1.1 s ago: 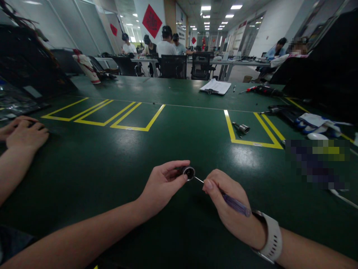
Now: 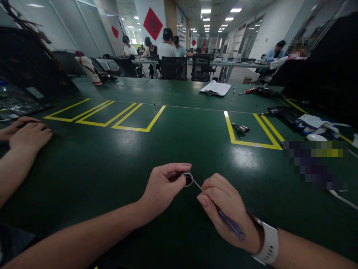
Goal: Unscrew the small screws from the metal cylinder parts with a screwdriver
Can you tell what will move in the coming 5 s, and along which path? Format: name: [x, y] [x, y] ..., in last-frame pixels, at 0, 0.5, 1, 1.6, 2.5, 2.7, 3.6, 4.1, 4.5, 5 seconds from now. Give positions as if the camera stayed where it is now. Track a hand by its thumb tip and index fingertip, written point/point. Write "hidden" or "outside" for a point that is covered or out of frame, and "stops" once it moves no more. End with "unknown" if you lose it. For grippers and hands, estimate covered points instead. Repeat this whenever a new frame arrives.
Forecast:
metal cylinder part: [187, 179] [185, 166] [185, 144] [194, 136] stops
purple-handled screwdriver: [218, 210] [224, 195] [223, 154] [216, 142] [212, 142] [215, 146] [214, 145] stops
left hand: [188, 178]/[193, 169] [189, 180]/[191, 158] [192, 153]/[188, 142] [202, 141]/[197, 140] [200, 138]/[196, 140] stops
right hand: [200, 198]/[199, 207] [208, 185]/[209, 197] [212, 153]/[208, 153] [212, 140]/[206, 143] [213, 139]/[208, 141] [210, 142]/[204, 145] [211, 141]/[206, 144] [213, 139]/[208, 142] stops

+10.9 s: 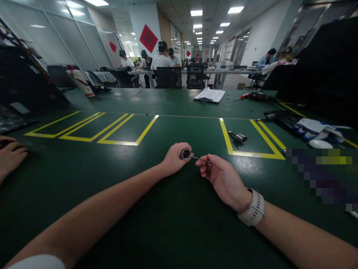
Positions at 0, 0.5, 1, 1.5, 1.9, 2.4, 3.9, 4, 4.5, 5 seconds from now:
metal cylinder part: [185, 154] [186, 155] [184, 152] [184, 152] [184, 153] [185, 152] [190, 162] [190, 162] [189, 165] [188, 157]
purple-handled screwdriver: [208, 161] [207, 164] [208, 161] [209, 162] [210, 162] [214, 166] [215, 166] [215, 166] [216, 165] [212, 170]
left hand: [194, 154]/[189, 157] [192, 155]/[188, 157] [193, 154]/[187, 155] [192, 153]/[187, 155] [191, 153]/[187, 155] [191, 153]/[187, 155] [194, 165]/[193, 164] [194, 165]/[192, 164] [194, 169]/[194, 167] [193, 157]/[190, 158]
right hand: [209, 154]/[203, 159] [207, 156]/[201, 160] [209, 154]/[203, 159] [210, 154]/[206, 159] [213, 154]/[210, 160] [211, 157]/[207, 166] [206, 156]/[207, 167] [206, 156]/[207, 167] [208, 155]/[209, 165] [203, 166]/[202, 173]

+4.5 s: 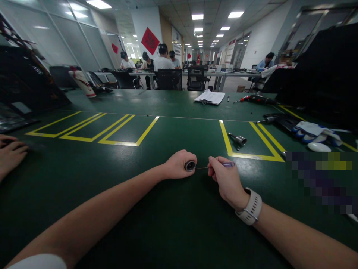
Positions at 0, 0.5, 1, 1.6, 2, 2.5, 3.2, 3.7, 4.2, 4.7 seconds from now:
metal cylinder part: [190, 166] [188, 158] [188, 160] [187, 158] [187, 157] [187, 158] [188, 159] stops
purple-handled screwdriver: [216, 167] [212, 171] [212, 167] [209, 168] [211, 164] stops
left hand: [195, 170]/[194, 169] [194, 159]/[191, 159] [193, 161]/[191, 161] [192, 158]/[190, 159] [195, 158]/[189, 160] [192, 158]/[190, 159] stops
right hand: [208, 157]/[209, 167] [203, 167]/[202, 174] [202, 163]/[200, 170] [199, 165]/[197, 166] [203, 159]/[200, 162] [203, 161]/[200, 164] [203, 161]/[201, 165] [204, 160]/[202, 164] [205, 158]/[203, 162] [203, 160]/[202, 165]

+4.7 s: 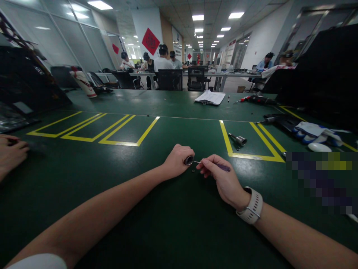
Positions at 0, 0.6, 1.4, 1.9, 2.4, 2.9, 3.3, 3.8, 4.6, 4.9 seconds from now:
right hand: [203, 160]/[202, 165] [208, 157]/[207, 162] [211, 159]/[211, 165] [199, 166]/[197, 167] [199, 168]/[197, 173] [203, 163]/[201, 167] [206, 159]/[204, 164] [205, 158]/[204, 163] [205, 158]/[203, 164] [205, 160]/[203, 166]

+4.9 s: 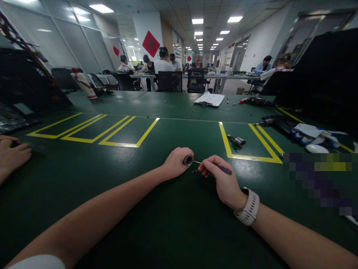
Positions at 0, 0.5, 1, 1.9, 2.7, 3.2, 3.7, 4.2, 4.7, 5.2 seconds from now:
metal cylinder part: [188, 161] [188, 162] [188, 162] [188, 161] [187, 160] [188, 159] [187, 159] [186, 157] [185, 161] [179, 154]
purple-handled screwdriver: [213, 167] [212, 165] [212, 167] [212, 166] [212, 165] [212, 164] [215, 166] [217, 164] [218, 161] [201, 172]
left hand: [192, 161]/[190, 162] [193, 162]/[191, 164] [191, 163]/[190, 164] [192, 162]/[190, 163] [191, 161]/[190, 162] [190, 160]/[190, 162] [191, 160]/[190, 161] [192, 160]/[189, 159] [191, 167]/[190, 163] [191, 154]/[182, 153]
right hand: [204, 161]/[202, 167] [205, 159]/[204, 165] [202, 163]/[200, 168] [204, 161]/[202, 167] [204, 160]/[203, 165] [208, 158]/[207, 164] [207, 161]/[209, 167] [209, 158]/[210, 164] [213, 154]/[214, 159] [192, 171]/[187, 164]

